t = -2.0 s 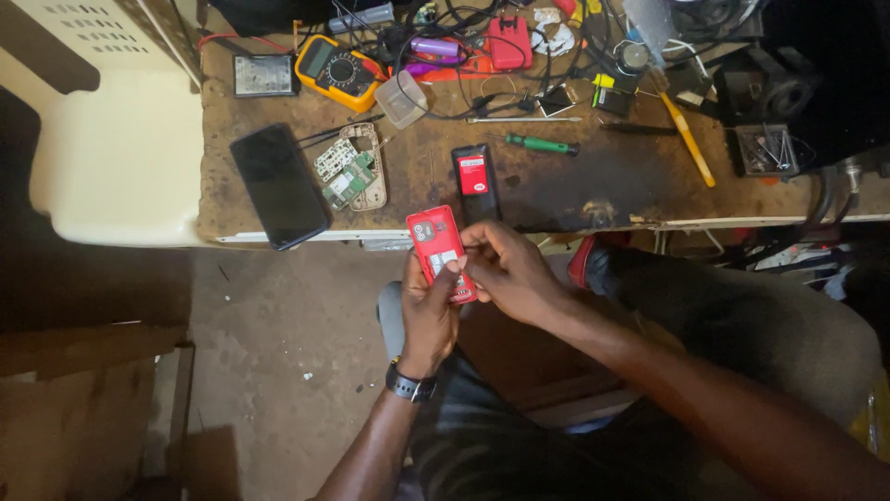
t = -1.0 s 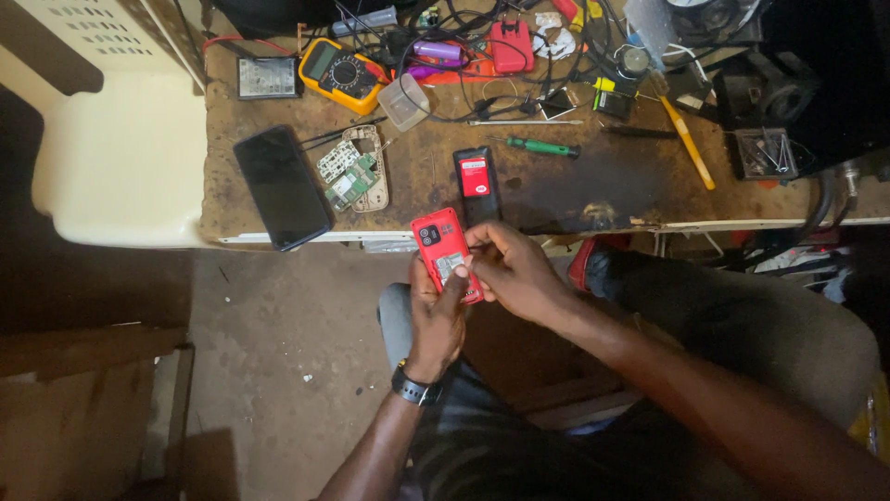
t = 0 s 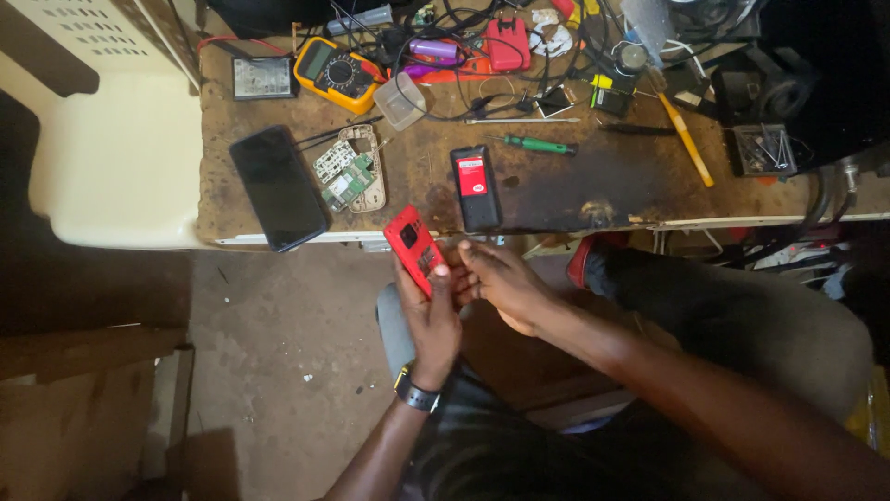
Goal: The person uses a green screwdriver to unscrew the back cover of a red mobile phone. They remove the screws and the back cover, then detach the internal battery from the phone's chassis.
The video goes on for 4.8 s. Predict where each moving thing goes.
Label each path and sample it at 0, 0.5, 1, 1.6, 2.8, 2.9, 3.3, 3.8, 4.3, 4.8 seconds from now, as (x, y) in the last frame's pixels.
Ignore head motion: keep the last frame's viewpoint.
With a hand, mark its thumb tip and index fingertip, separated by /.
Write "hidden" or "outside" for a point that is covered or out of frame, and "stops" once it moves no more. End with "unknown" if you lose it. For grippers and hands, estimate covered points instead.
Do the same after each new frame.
red mobile phone body: (419, 255) (468, 263) (411, 244) (415, 246) (420, 253) (419, 253) (441, 244) (403, 139) (382, 217) (391, 227)
green SIM card: hidden hidden (479, 195) (457, 174) stops
left hand: (441, 267)/(400, 238) (485, 294)/(457, 246) (397, 250)/(410, 230) (400, 250)/(419, 233) (392, 255)/(427, 242) (388, 254)/(428, 241) (416, 242)/(463, 240) (381, 133)/(413, 132) (364, 214)/(390, 211) (372, 219)/(396, 214)
right hand: (454, 246)/(442, 258) (458, 259)/(452, 259) (488, 182)/(478, 170) (484, 176)/(467, 166) (449, 222)/(433, 208) (440, 235)/(424, 221) (455, 272)/(449, 260) (520, 215)/(514, 205) (517, 180)/(515, 169) (501, 182)/(498, 177)

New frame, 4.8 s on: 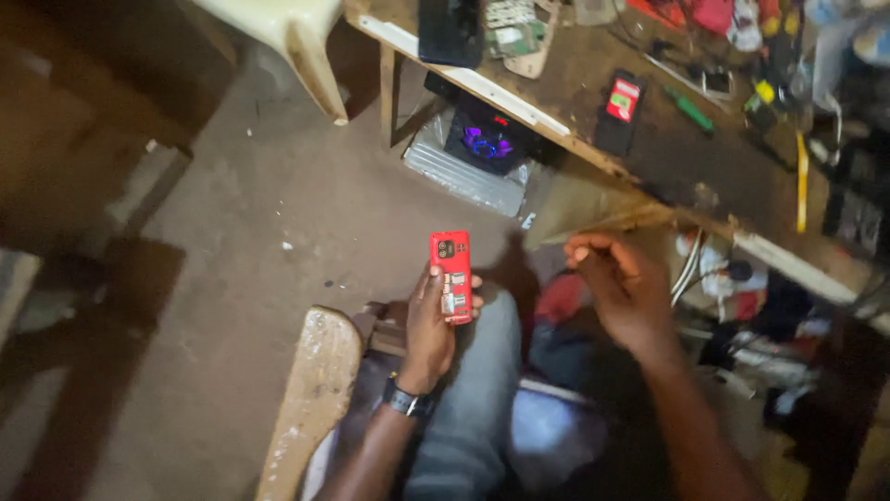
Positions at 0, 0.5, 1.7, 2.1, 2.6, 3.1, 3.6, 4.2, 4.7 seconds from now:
red mobile phone body: (451, 277) (496, 244) (455, 411) (459, 493) outside (419, 446) (371, 375) (449, 404) (494, 311)
left hand: (435, 269)/(455, 262) (483, 237)/(502, 232) (418, 421)/(481, 384) outside/(482, 460) outside/(507, 490) (385, 466)/(437, 410) (361, 383)/(366, 358) (429, 416)/(462, 388) (481, 318)/(496, 294)
right hand: (576, 249)/(572, 242) (573, 273)/(570, 267) (592, 213)/(591, 218) (589, 212)/(595, 237) (584, 217)/(581, 243) (528, 272)/(547, 294) (504, 382)/(493, 385) (595, 214)/(584, 226) (575, 188)/(566, 183)

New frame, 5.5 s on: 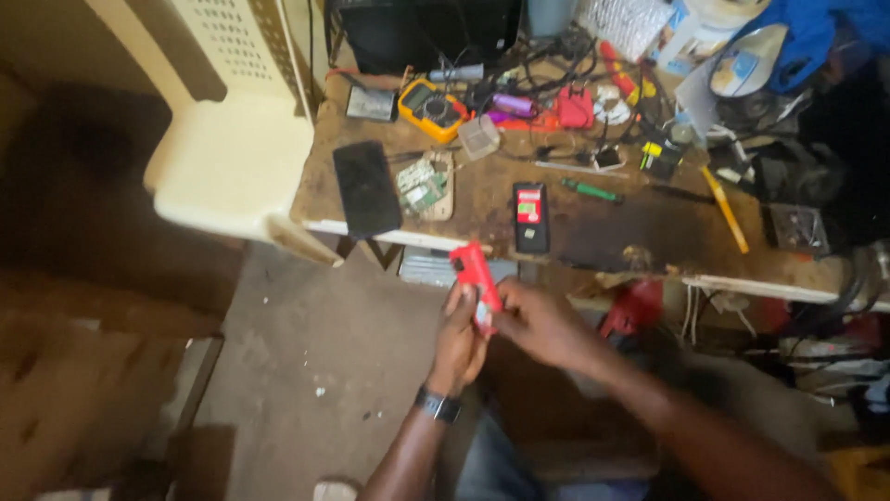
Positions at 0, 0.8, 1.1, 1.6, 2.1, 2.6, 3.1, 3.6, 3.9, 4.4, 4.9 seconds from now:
red mobile phone body: (477, 287) (483, 313) (480, 297) (475, 295) (465, 294) (470, 294) (480, 292) (495, 305) (497, 307) (499, 306) (506, 312)
left hand: (470, 291)/(475, 279) (491, 318)/(484, 294) (488, 305)/(491, 282) (482, 310)/(485, 282) (476, 309)/(473, 281) (459, 290)/(478, 283) (468, 296)/(480, 283) (500, 314)/(498, 293) (519, 323)/(505, 298) (516, 325)/(503, 305) (522, 342)/(513, 306)
right hand: (490, 319)/(494, 310) (509, 342)/(511, 340) (514, 334)/(492, 310) (502, 325)/(493, 317) (498, 327)/(481, 302) (496, 325)/(502, 319) (497, 314)/(477, 250) (509, 298)/(493, 261) (515, 294)/(500, 268) (517, 291)/(515, 281) (527, 319)/(518, 297)

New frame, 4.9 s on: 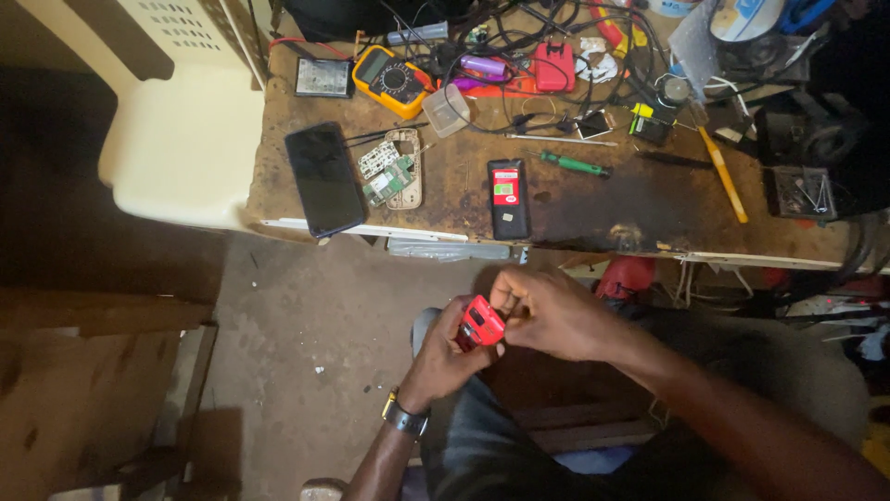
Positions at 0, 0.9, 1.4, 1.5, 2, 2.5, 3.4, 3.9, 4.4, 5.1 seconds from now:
red mobile phone body: (481, 323) (482, 333) (483, 331) (483, 330) (467, 309) (431, 299) (445, 306) (454, 308) (466, 324) (467, 326)
left hand: (501, 351)/(490, 312) (503, 353)/(493, 303) (490, 343)/(488, 303) (486, 343)/(486, 299) (474, 321)/(438, 274) (431, 294)/(433, 284) (460, 306)/(442, 288) (453, 308)/(451, 284) (461, 322)/(472, 298) (457, 318)/(469, 306)
right hand: (502, 333)/(492, 309) (497, 313)/(476, 308) (496, 312)/(477, 307) (497, 310)/(475, 306) (488, 323)/(480, 298) (455, 325)/(447, 315) (481, 337)/(481, 326) (472, 331)/(473, 310) (489, 295)/(471, 275) (497, 312)/(467, 284)

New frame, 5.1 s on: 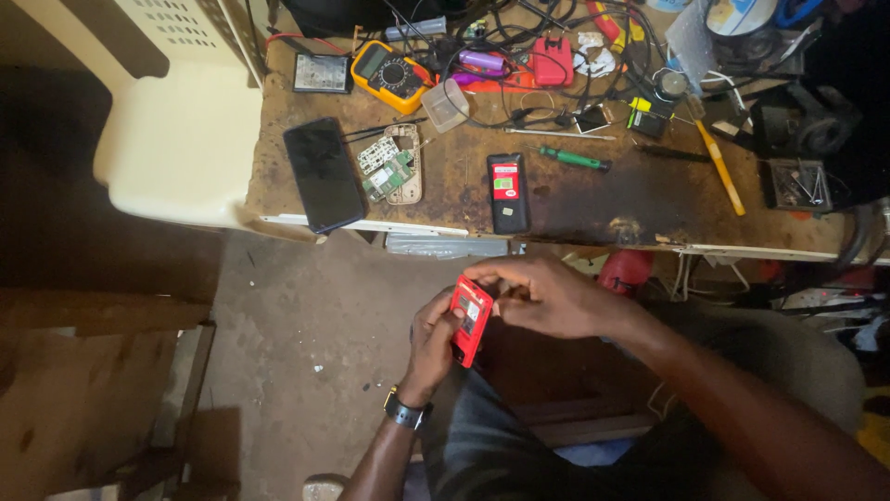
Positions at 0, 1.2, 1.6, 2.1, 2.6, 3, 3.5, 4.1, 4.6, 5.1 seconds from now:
red mobile phone body: (470, 320) (460, 321) (456, 322) (462, 323) (463, 293) (433, 293) (438, 290) (444, 287) (447, 299) (450, 302)
black phone front cover with keypad: hidden hidden hidden hidden hidden (435, 289) (439, 283) (457, 265) (492, 219) (574, 191)
left hand: (459, 313)/(470, 301) (455, 315)/(469, 308) (453, 319)/(472, 297) (456, 318)/(471, 309) (433, 294)/(433, 276) (405, 287)/(439, 270) (414, 297)/(423, 254) (431, 303)/(426, 256) (415, 307)/(432, 259) (415, 308)/(439, 256)
right hand: (501, 305)/(470, 278) (477, 306)/(455, 276) (497, 276)/(479, 279) (480, 290)/(474, 294) (484, 293)/(472, 268) (455, 332)/(461, 303) (451, 320)/(452, 269) (467, 305)/(468, 257) (514, 233)/(507, 237) (595, 187)/(594, 176)

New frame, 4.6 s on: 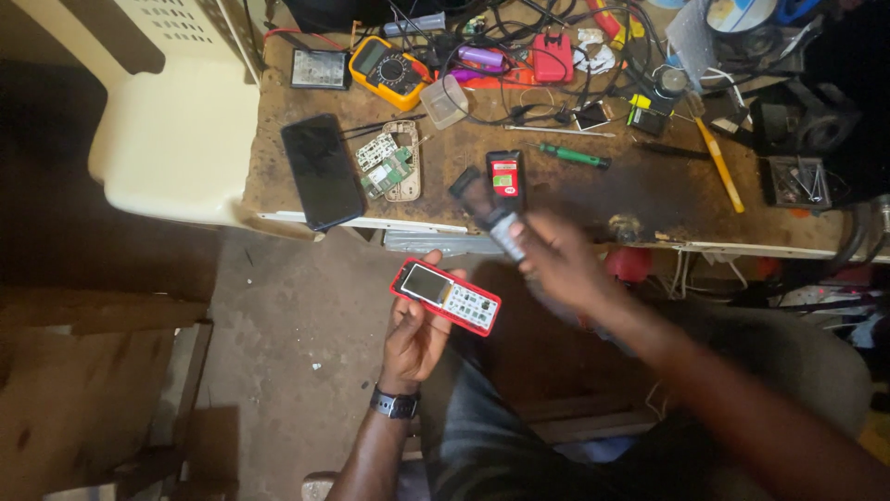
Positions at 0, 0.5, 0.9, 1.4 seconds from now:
red mobile phone body: (446, 296) (450, 299) (452, 306) (455, 321)
black phone front cover with keypad: (492, 216) (574, 188) (559, 174) (558, 173)
left hand: (414, 305)/(431, 256) (414, 306)/(438, 253) (415, 302)/(449, 262) (429, 305)/(470, 292)
right hand: (514, 230)/(506, 234) (594, 184)/(593, 173) (570, 178)/(584, 164) (472, 290)/(465, 280)

